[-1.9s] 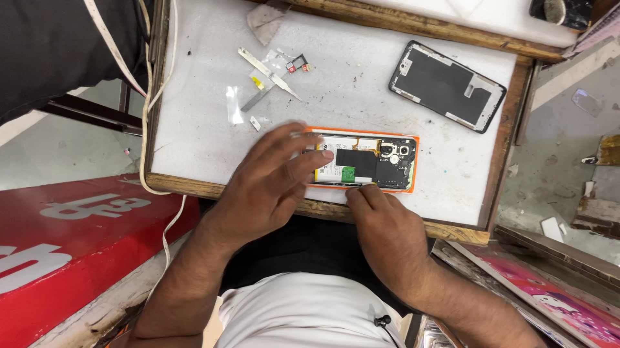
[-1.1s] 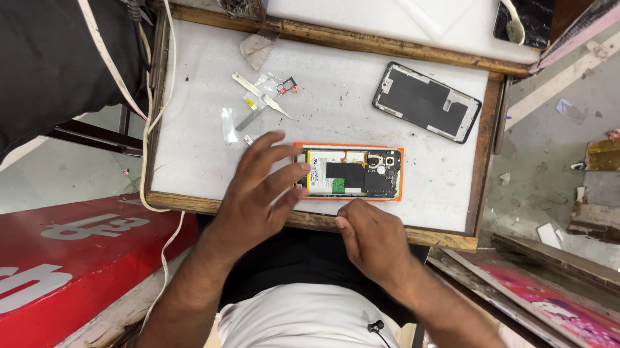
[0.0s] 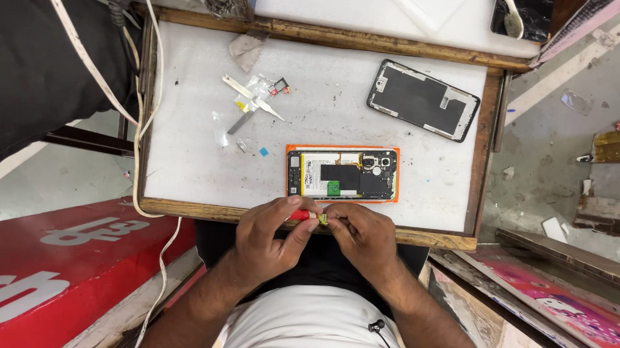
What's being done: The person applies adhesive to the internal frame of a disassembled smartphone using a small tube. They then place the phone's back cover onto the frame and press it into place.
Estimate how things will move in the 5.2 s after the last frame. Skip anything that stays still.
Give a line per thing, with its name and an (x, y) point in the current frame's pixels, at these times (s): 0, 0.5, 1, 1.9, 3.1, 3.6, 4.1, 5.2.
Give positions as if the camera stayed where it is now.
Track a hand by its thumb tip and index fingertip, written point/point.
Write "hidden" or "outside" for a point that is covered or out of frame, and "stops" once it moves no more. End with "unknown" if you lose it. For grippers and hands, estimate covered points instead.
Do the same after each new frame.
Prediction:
red screwdriver with white cap: (304, 216) (308, 220) (312, 222) (267, 199) hidden hidden hidden hidden
left hand: (317, 223)/(298, 198) (320, 227)/(302, 211) (322, 229)/(304, 214) (288, 201)/(259, 188) (283, 211)/(301, 196) (292, 210)/(301, 195) (297, 205)/(303, 193) (290, 208)/(298, 192)
right hand: (327, 216)/(331, 210) (326, 217)/(329, 209) (323, 217)/(327, 209) (334, 215)/(333, 219) (371, 113)/(364, 101) (350, 92)/(349, 86) (336, 92)/(337, 86) (357, 89)/(356, 83)

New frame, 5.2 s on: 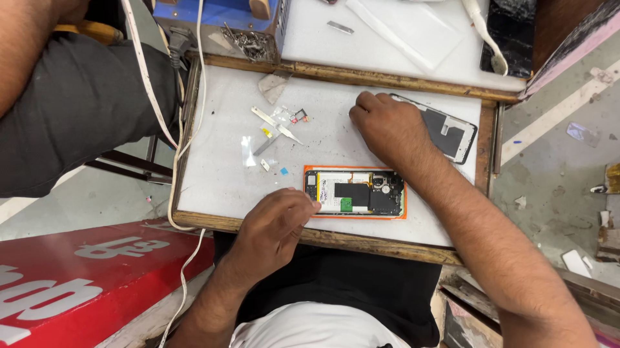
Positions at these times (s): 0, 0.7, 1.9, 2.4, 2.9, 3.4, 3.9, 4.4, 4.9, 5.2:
red screwdriver with white cap: hidden (261, 213) (344, 213) (336, 211) (346, 214) (329, 210) (333, 228) (339, 227) (344, 231) (346, 235)
left hand: (307, 223)/(315, 206) (272, 221)/(245, 196) (350, 233)/(348, 221) (347, 237)/(343, 227) (353, 234)/(348, 224) (334, 237)/(335, 225) (350, 239)/(327, 215) (357, 236)/(335, 215) (363, 235)/(343, 221) (364, 239)/(349, 228)
right hand: (363, 121)/(363, 116) (364, 229)/(366, 226) (355, 234)/(360, 232) (360, 231)/(366, 228) (357, 232)/(361, 231) (357, 233)/(362, 231) stops

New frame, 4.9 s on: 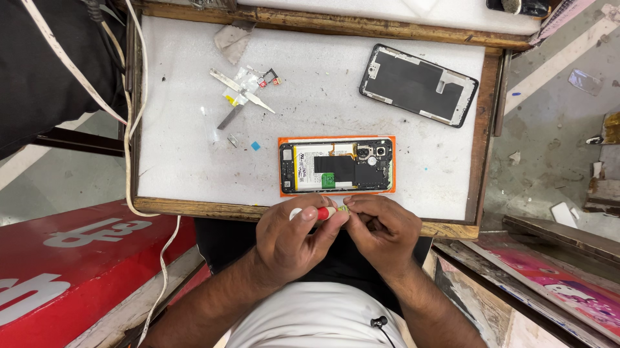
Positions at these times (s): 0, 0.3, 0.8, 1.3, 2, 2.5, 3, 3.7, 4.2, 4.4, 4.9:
red screwdriver with white cap: (322, 214) (323, 218) (302, 210) (251, 199) (279, 200) hidden hidden hidden (298, 198) (291, 196) (286, 195)
left hand: (346, 215)/(316, 205) (346, 220)/(323, 214) (326, 219)/(285, 199) (277, 197)/(232, 187) (294, 207)/(286, 205) (288, 204)/(297, 195) (300, 203)/(305, 192) (303, 206)/(297, 196) (300, 209)/(306, 201) (304, 218)/(303, 204) (298, 211)/(296, 196)
right hand: (345, 210)/(353, 205) (347, 209)/(353, 205) (343, 212)/(357, 191) (378, 219)/(366, 221) (356, 217)/(354, 225) (368, 121)/(365, 110) (336, 89)/(335, 83) (433, 176)/(435, 170) (329, 225)/(332, 220) (320, 228)/(332, 222) (322, 225)/(332, 219)

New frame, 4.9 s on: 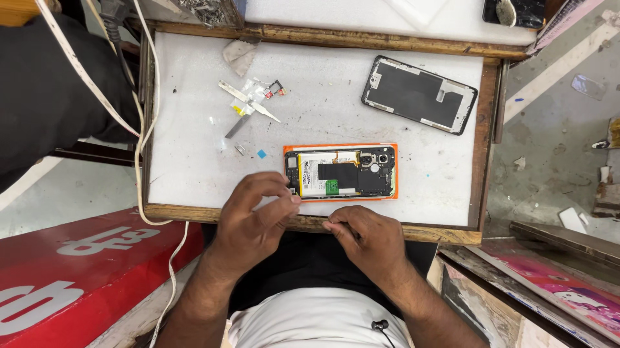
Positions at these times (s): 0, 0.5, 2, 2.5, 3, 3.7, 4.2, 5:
red screwdriver with white cap: (290, 196) (276, 195) (295, 197) hidden hidden hidden (290, 207) (251, 204)
left hand: (302, 212)/(300, 198) (293, 199)/(271, 182) (307, 222)/(299, 206) (303, 219)/(294, 200) (299, 210)/(300, 200) (292, 211)/(298, 196) (299, 214)/(301, 213) (264, 205)/(240, 184)

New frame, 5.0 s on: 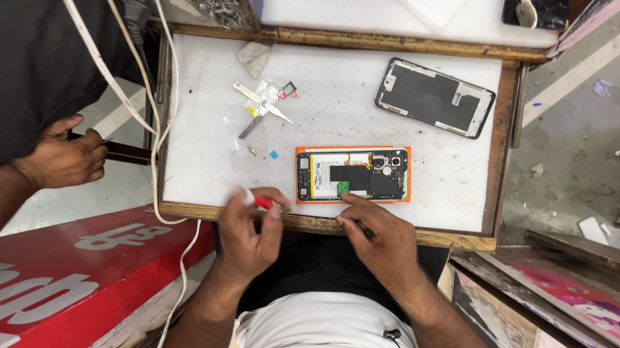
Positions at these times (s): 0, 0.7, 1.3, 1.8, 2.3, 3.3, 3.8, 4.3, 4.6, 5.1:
red screwdriver with white cap: (263, 202) (307, 218) (327, 225) (269, 196) (270, 193) (410, 141) hidden hidden hidden (421, 150)
left hand: (276, 203)/(252, 182) (329, 226)/(303, 199) (346, 228)/(320, 216) (293, 193)/(255, 181) (291, 190)/(258, 181) (420, 154)/(426, 116) (419, 154)/(458, 139) (409, 168)/(460, 144) (415, 170)/(456, 155) (421, 175)/(461, 145)
right hand: (340, 219)/(345, 214) (343, 222)/(347, 215) (342, 221)/(349, 215) (344, 220)/(349, 216) (342, 222)/(348, 227) (408, 189)/(418, 169) (426, 180)/(431, 162) (415, 185)/(427, 158) (410, 191)/(419, 170) (405, 193)/(417, 176)

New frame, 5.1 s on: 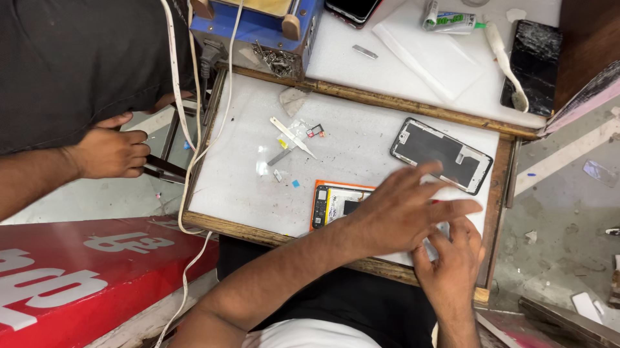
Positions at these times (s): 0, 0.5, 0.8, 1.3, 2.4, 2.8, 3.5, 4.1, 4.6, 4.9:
red screwdriver with white cap: (436, 203) (426, 197) (420, 193) (411, 187) (274, 125) (270, 153) (242, 145) (244, 110) (265, 78) (268, 85)
black phone cover panel: (442, 155) (442, 155) (442, 155) (442, 155) (442, 155) (440, 151) (520, 174) (458, 194) stops
left hand: (433, 225)/(472, 203) (431, 216)/(462, 203) (434, 215)/(462, 199) (410, 201)/(426, 162) (274, 135)/(279, 126) (280, 170)/(268, 148) (250, 150)/(248, 137) (266, 106)/(255, 92) (270, 78)/(270, 53) (264, 67)/(275, 54)
right hand: (413, 241)/(425, 226) (414, 241)/(425, 224) (414, 241)/(424, 227) (418, 236)/(424, 218) (423, 235)/(420, 226) (446, 198)/(462, 164) (511, 214)/(550, 199) (446, 230)/(478, 204) (453, 228)/(475, 208) (452, 228)/(473, 207)

